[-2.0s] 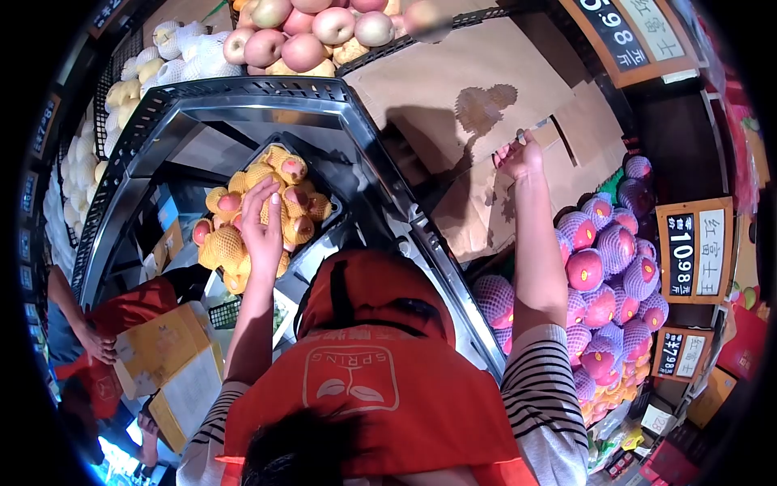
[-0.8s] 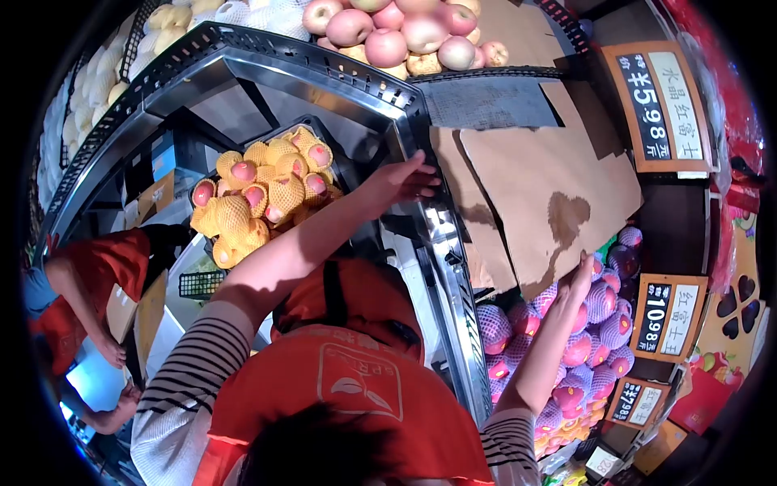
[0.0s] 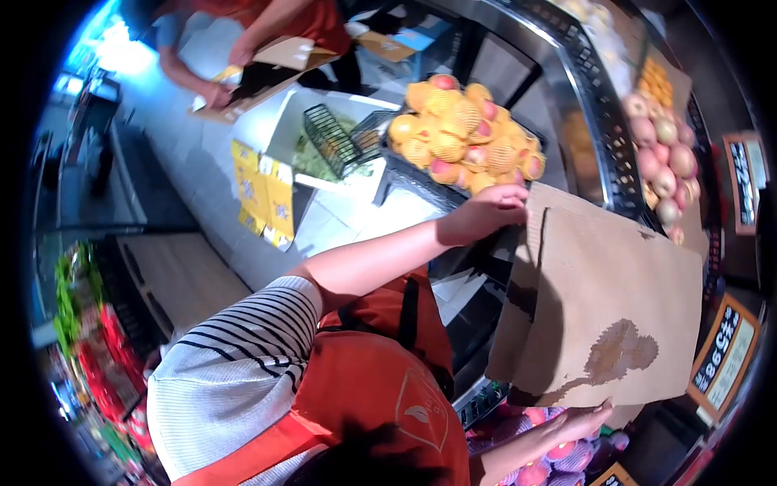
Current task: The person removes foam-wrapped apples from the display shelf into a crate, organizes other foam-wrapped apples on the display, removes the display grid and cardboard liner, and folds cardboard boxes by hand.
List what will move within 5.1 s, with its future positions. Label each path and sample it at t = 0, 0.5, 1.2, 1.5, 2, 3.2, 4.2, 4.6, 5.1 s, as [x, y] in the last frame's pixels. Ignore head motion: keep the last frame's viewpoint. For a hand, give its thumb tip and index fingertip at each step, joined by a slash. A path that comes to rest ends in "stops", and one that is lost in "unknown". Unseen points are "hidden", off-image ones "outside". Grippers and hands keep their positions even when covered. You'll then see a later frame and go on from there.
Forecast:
brown cardboard sheet with large dark stain: [603, 304] [342, 170] [251, 192] [266, 177] [264, 141] hidden hidden hidden hidden
torn cardboard liner with small stains: [582, 357] [582, 357] [582, 357] [582, 357] [582, 357] [582, 357] [582, 357] [606, 356] [602, 357]
left hand: [527, 216]/[533, 206] [252, 196]/[256, 191] [199, 192]/[201, 193] [216, 164]/[218, 165] [212, 157]/[223, 163] [482, 236]/[484, 231] [601, 334]/[603, 316] [608, 331]/[601, 322] [604, 327]/[597, 319]
right hand: [610, 398]/[609, 386] [409, 210]/[402, 211] [292, 199]/[291, 199] [307, 190]/[308, 190] [295, 141]/[296, 144] [616, 456]/[620, 443] [593, 404]/[596, 401] [603, 373]/[608, 363] [596, 371]/[600, 365]

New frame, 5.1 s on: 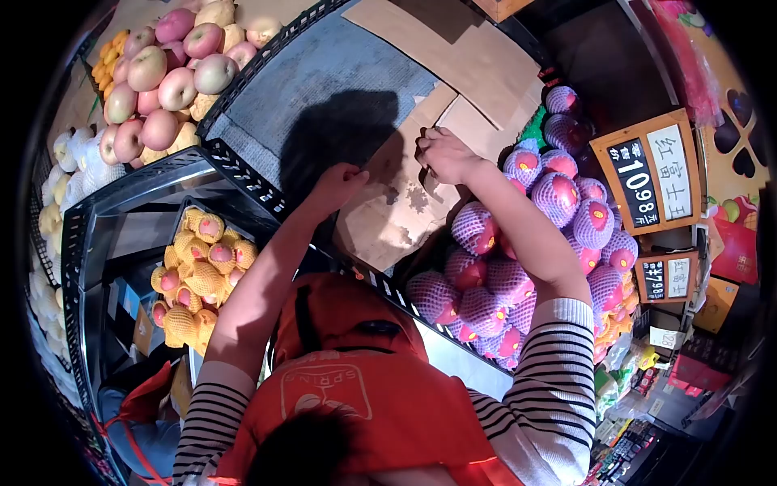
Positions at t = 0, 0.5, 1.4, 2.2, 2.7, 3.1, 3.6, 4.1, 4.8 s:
flattened yellow printed cardboard box: [187, 398] [187, 398] [187, 398] [187, 398] [187, 398] [253, 450] outside [298, 466] [280, 471]
left hand: [366, 175]/[359, 174] [368, 176]/[362, 178] [347, 220]/[340, 189] unknown
right hand: [436, 171]/[428, 164] [463, 176]/[461, 175] [454, 171]/[435, 146] unknown

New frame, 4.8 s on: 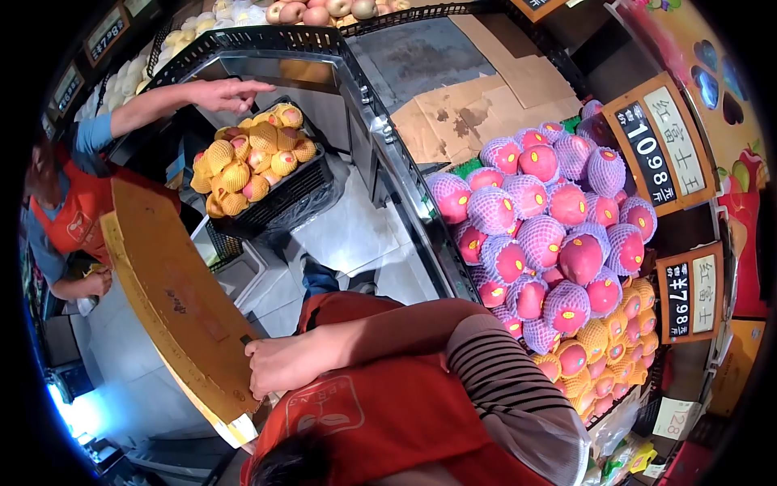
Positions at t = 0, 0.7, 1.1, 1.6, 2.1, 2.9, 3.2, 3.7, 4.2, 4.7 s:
flattened yellow printed cardboard box: [182, 310] [194, 256] [195, 185] [182, 243] [163, 298] [163, 235] [163, 301] [185, 371] [184, 408] [186, 413]
left hand: [209, 391]/[213, 382] [191, 339]/[195, 328] [174, 301]/[178, 289] [154, 372]/[153, 356] [187, 413]/[183, 399] [133, 364]/[131, 351] [119, 428]/[114, 415] [130, 480]/[124, 466] [153, 474]/[152, 464] [153, 472]/[154, 462]
right hand: [274, 391]/[267, 395] [329, 353]/[311, 351] [366, 327]/[349, 321] [332, 339]/[306, 337] [287, 367]/[263, 373] [369, 311]/[357, 294] [437, 257]/[436, 244] [397, 290]/[401, 266] [368, 296]/[381, 275] [290, 316]/[308, 291]

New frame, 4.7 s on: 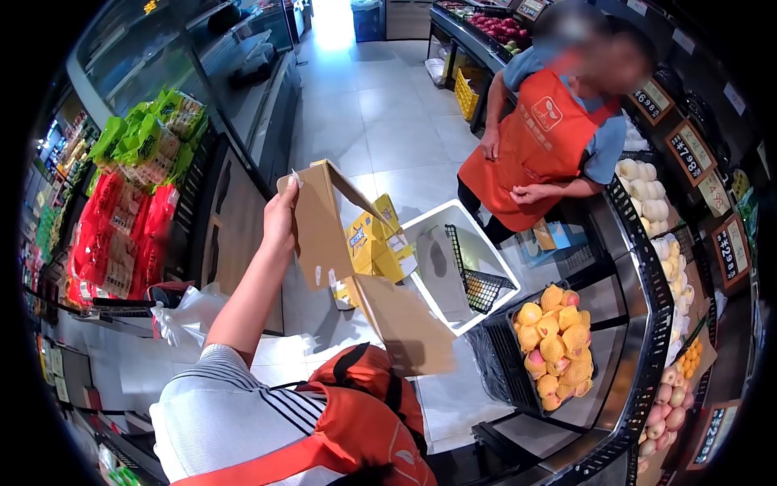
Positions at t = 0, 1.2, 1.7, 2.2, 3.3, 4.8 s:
flattened yellow printed cardboard box: [358, 267] [342, 262] [351, 262] [366, 269] [414, 296] [525, 246]
left hand: [291, 179]/[304, 186] [282, 181]/[295, 188] [292, 175]/[305, 182] [299, 175]/[314, 182] [321, 139]/[341, 144] [414, 173]/[417, 150]
right hand: [455, 454]/[461, 452] [446, 446]/[448, 445] [447, 464]/[446, 463] outside [470, 432]/[447, 418] [524, 357]/[522, 349]

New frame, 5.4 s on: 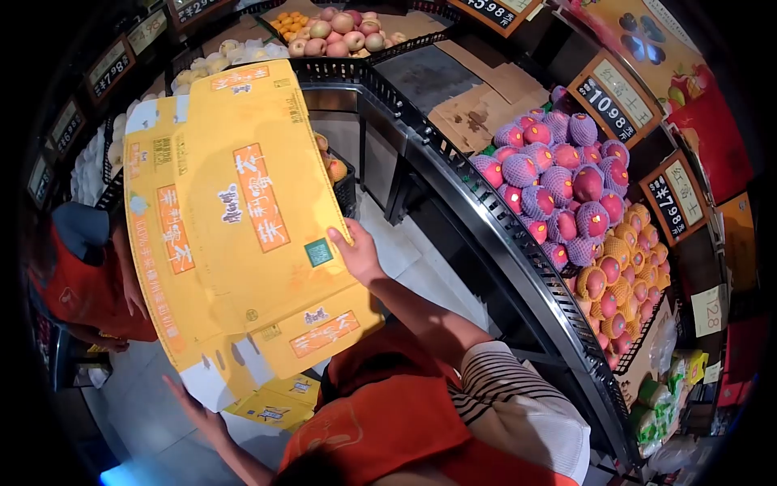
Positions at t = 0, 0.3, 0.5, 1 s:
flattened yellow printed cardboard box: [237, 225] [246, 232] [247, 233] [248, 212]
left hand: [205, 384]/[167, 371] [197, 374]/[176, 361] [175, 386]/[156, 372] [109, 414]/[111, 399]
right hand: [330, 230]/[332, 223] [344, 229]/[341, 225] [349, 228]/[340, 233] [351, 219]/[332, 222]

